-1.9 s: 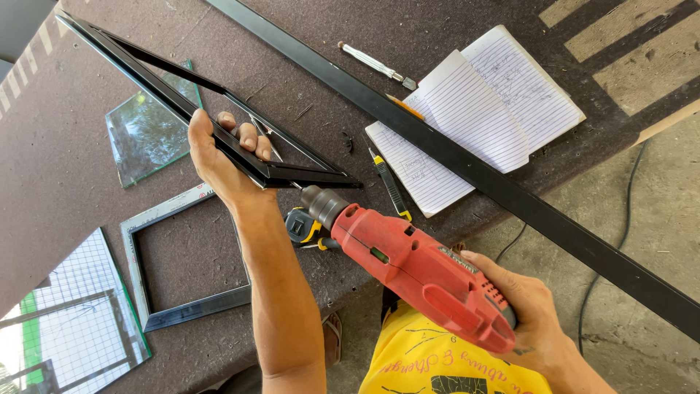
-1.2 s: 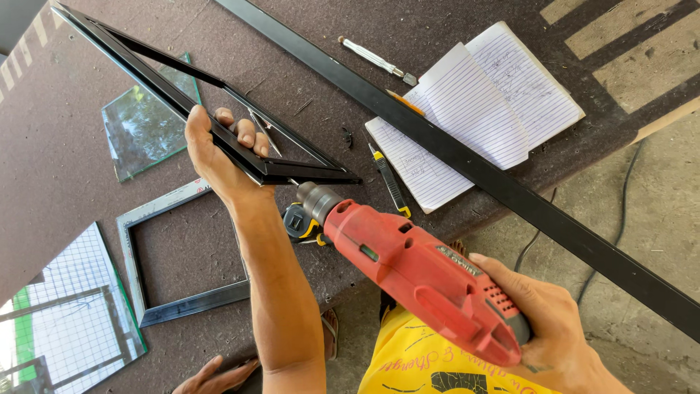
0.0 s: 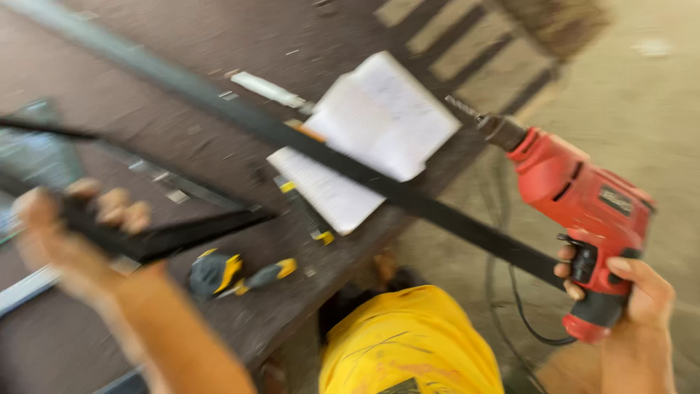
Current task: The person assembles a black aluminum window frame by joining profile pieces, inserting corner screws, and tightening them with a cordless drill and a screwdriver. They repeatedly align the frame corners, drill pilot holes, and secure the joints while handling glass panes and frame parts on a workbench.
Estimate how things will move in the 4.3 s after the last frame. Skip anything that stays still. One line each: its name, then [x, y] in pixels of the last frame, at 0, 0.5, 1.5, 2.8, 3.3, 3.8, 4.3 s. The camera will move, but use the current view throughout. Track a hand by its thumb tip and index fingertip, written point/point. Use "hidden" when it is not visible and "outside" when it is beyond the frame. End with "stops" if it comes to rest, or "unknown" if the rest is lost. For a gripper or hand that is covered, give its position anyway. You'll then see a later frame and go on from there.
black aluminum window frame: [98, 192] [159, 213] [63, 168] [30, 154] [33, 186] [34, 202] [18, 200]
red electric drill: [580, 208] [654, 155] [457, 37] stops
small black roller insert: [254, 171] [254, 171] hidden [266, 233] [239, 262] [199, 277] [195, 274]
left hand: [20, 202]/[66, 201] [75, 225]/[113, 224] [60, 170]/[58, 151] [106, 179]/[97, 148] [56, 216]/[71, 171] [51, 241]/[70, 191] [57, 247]/[76, 194]
right hand: [623, 268]/[588, 241] [680, 188]/[632, 156] [248, 180]/[255, 166] [296, 235]/[297, 212] [260, 266]/[259, 247] [219, 279]/[221, 264] [223, 284]/[222, 273]

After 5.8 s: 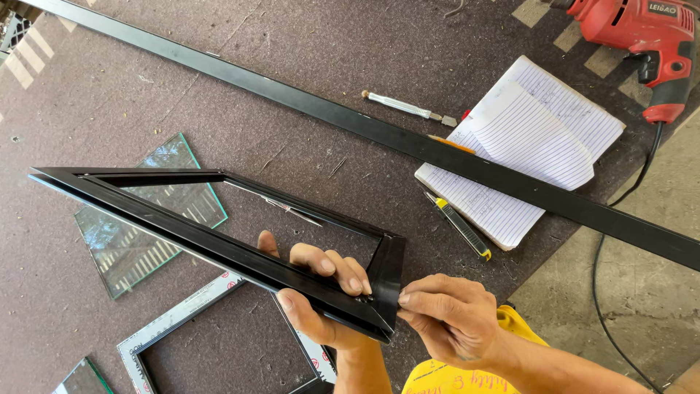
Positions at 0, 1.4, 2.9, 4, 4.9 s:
black aluminum window frame: [235, 241] [235, 236] [232, 238] [219, 202] [275, 304]
left hand: [279, 295]/[268, 235] [292, 287]/[276, 230] [284, 292]/[273, 233] [241, 232]/[245, 190] [373, 293]/[337, 241]
right hand: [399, 308]/[406, 298] [404, 297]/[414, 291] [404, 304]/[409, 296] [363, 264]/[369, 252] [424, 228]/[488, 130]

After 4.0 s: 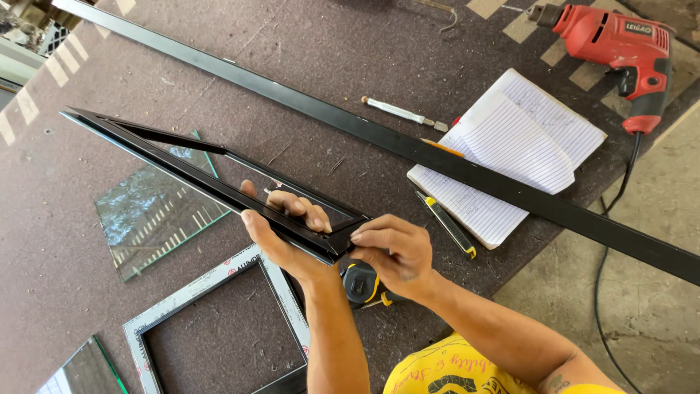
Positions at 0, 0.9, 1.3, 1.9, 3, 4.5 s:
black aluminum window frame: [224, 188] [264, 271] [270, 275] [248, 242] [280, 219] [266, 205]
left hand: [242, 216]/[249, 180] [351, 266]/[323, 219] [308, 317]/[294, 285] [282, 289]/[286, 260] [267, 288]/[270, 272] [182, 292]/[175, 286]
right hand: [352, 253]/[358, 241] [396, 207]/[444, 118] [382, 246]/[388, 219] [365, 244]/[374, 214] [340, 264]/[336, 229] [312, 278]/[299, 230]

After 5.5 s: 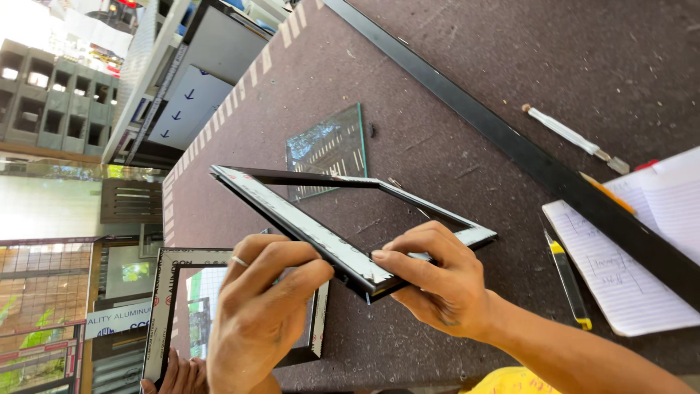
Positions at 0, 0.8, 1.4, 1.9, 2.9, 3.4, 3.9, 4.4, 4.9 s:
black aluminum window frame: [355, 222] [358, 225] [358, 224] [306, 223] [335, 211] [317, 245] [321, 263] stops
yellow and black screwdriver: [485, 319] [485, 319] [485, 319] [485, 319] [599, 254] [282, 237] [217, 253] [249, 266] [238, 267]
left hand: [317, 279]/[321, 268] [313, 271]/[299, 258] [314, 260]/[303, 251] [369, 251]/[349, 242] [444, 206]/[444, 202] [407, 208]/[395, 207] [440, 229]/[401, 207] [438, 232]/[403, 209] [440, 231]/[410, 211]
right hand: [383, 286]/[378, 255] [372, 289]/[363, 255] [369, 286]/[364, 249] [536, 306]/[538, 277] outside [447, 153]/outside [293, 240]/[321, 138] [317, 267]/[329, 168] [290, 276]/[296, 181]

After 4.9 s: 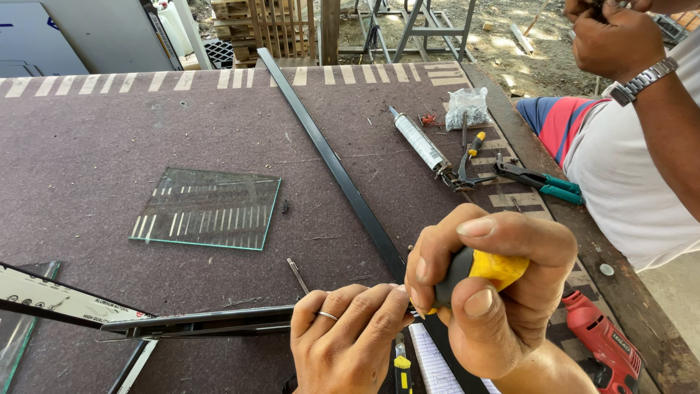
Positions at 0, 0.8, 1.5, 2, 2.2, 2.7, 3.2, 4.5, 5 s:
black aluminum window frame: [260, 324] [255, 294] [282, 287] [283, 280] [276, 279] [277, 332] [296, 378] [363, 315] [366, 308]
yellow and black screwdriver: [470, 276] [447, 204] [435, 212] [419, 204] [456, 224] outside [410, 383] hidden hidden
left hand: [414, 314]/[401, 289] [398, 286]/[403, 261] [407, 255]/[400, 233] [395, 237]/[396, 219] [384, 234]/[381, 223] [388, 343]/[390, 287] outside [192, 382]/[152, 380] [218, 386]/[186, 393]
right hand: [476, 300]/[483, 229] [440, 233]/[478, 197] [412, 213]/[423, 167] [332, 151]/[427, 164] [293, 192]/[384, 210] [699, 385]/outside [372, 393]/[378, 361] [415, 285]/[416, 268] [426, 261]/[419, 253]

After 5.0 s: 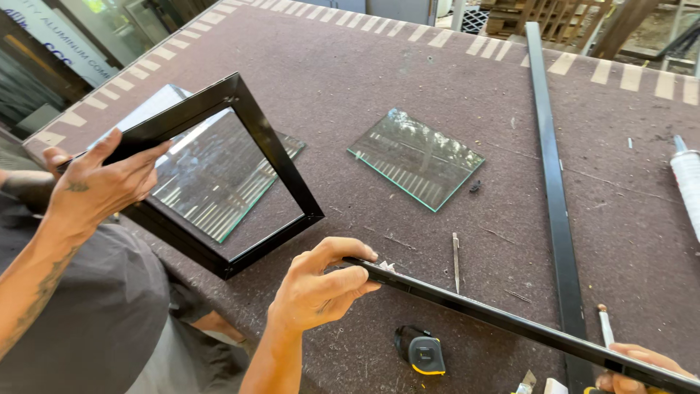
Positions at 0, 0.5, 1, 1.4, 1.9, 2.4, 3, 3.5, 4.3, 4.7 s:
black aluminum window frame: [520, 325] [606, 336] outside outside outside outside [593, 232] [534, 232] [467, 270] [467, 263]
yellow and black screwdriver: hidden outside hidden hidden hidden outside outside outside [509, 357] [500, 358]
left hand: [377, 288]/[362, 275] outside/[585, 339] outside outside outside [486, 316]/[522, 291] [547, 312]/[551, 288] [525, 191]/[532, 214] [359, 255]/[394, 252] [346, 249]/[386, 247]
right hand: [616, 334]/[609, 320] outside outside outside outside outside [644, 377]/[681, 321] [521, 375]/[575, 348] [500, 325]/[563, 307] [481, 324]/[555, 311]

